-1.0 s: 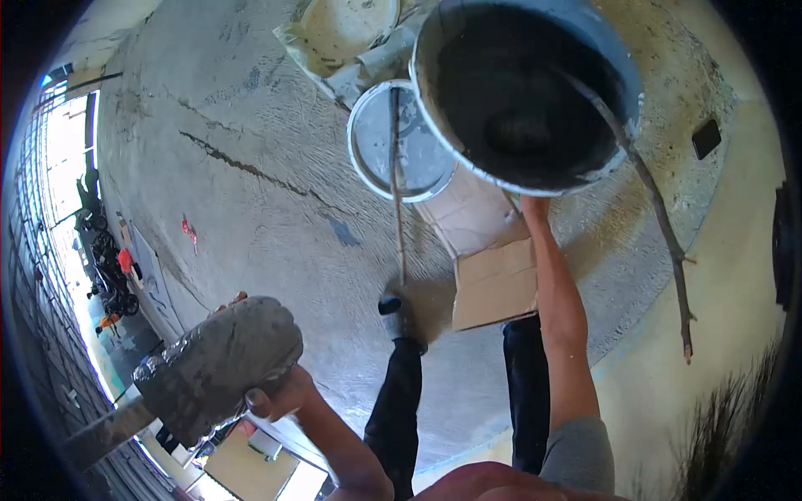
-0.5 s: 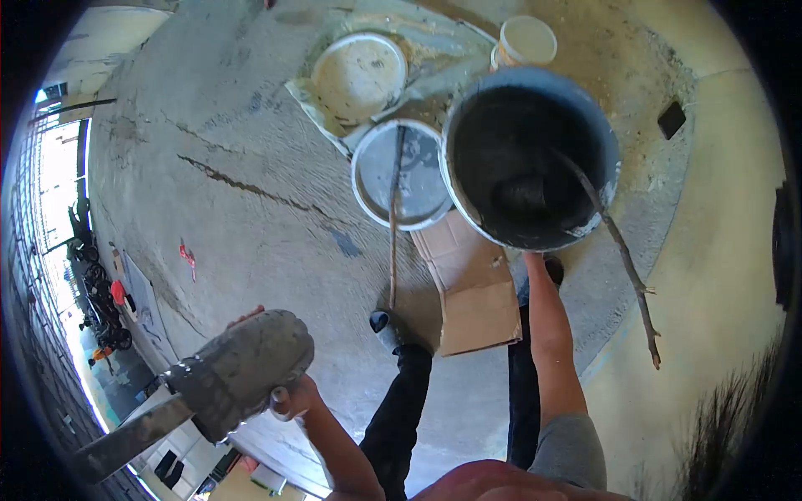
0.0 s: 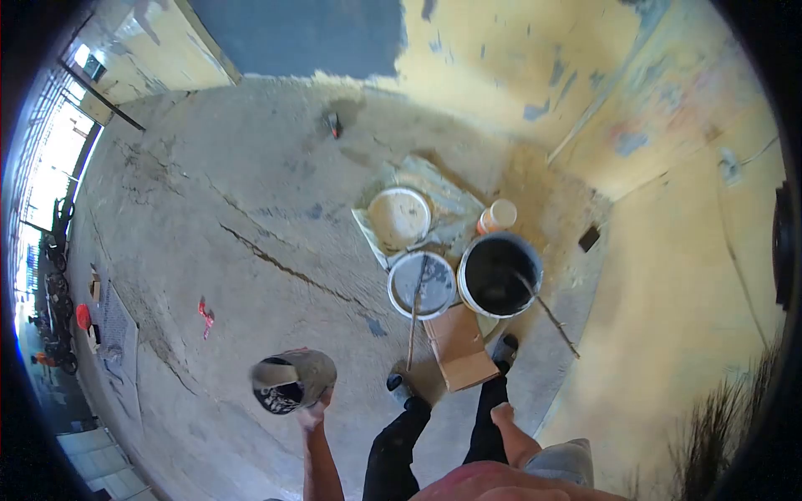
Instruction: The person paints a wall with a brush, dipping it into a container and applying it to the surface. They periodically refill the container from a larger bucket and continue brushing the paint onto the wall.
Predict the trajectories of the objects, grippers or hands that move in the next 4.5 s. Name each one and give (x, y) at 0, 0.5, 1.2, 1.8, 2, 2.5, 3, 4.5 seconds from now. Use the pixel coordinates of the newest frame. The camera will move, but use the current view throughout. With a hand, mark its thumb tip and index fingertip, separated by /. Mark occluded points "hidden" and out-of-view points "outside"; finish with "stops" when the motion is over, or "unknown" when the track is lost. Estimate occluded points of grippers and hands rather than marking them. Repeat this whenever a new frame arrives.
small paint-covered container: (294, 381) (204, 467) (118, 274) (141, 68) (169, 32) outside outside outside
long-handled paintbrush: (276, 374) (209, 449) (60, 218) (115, 7) outside outside outside outside
left hand: (334, 395)/(309, 381) (254, 500)/(204, 461) (131, 328)/(120, 234) (142, 83)/(138, 54) (168, 45)/(167, 22) outside outside outside
right hand: (497, 409)/(498, 410) (467, 399)/(473, 399) (47, 260)/(81, 196) unknown

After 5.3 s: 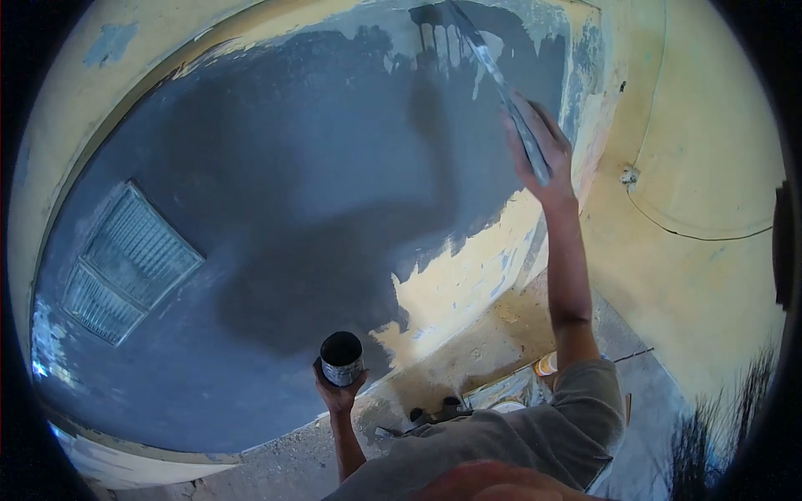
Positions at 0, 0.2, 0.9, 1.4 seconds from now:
small paint-covered container: (341, 358) (338, 356) (348, 338) (336, 342)
long-handled paintbrush: (495, 78) (464, 91) (489, 133) (536, 77)
left hand: (365, 372)/(330, 355) (363, 371)/(328, 352) (368, 356)/(337, 332) (354, 360)/(327, 340)
right hand: (513, 120)/(518, 88) (487, 135)/(478, 103) (518, 158)/(511, 138) (551, 104)/(547, 86)

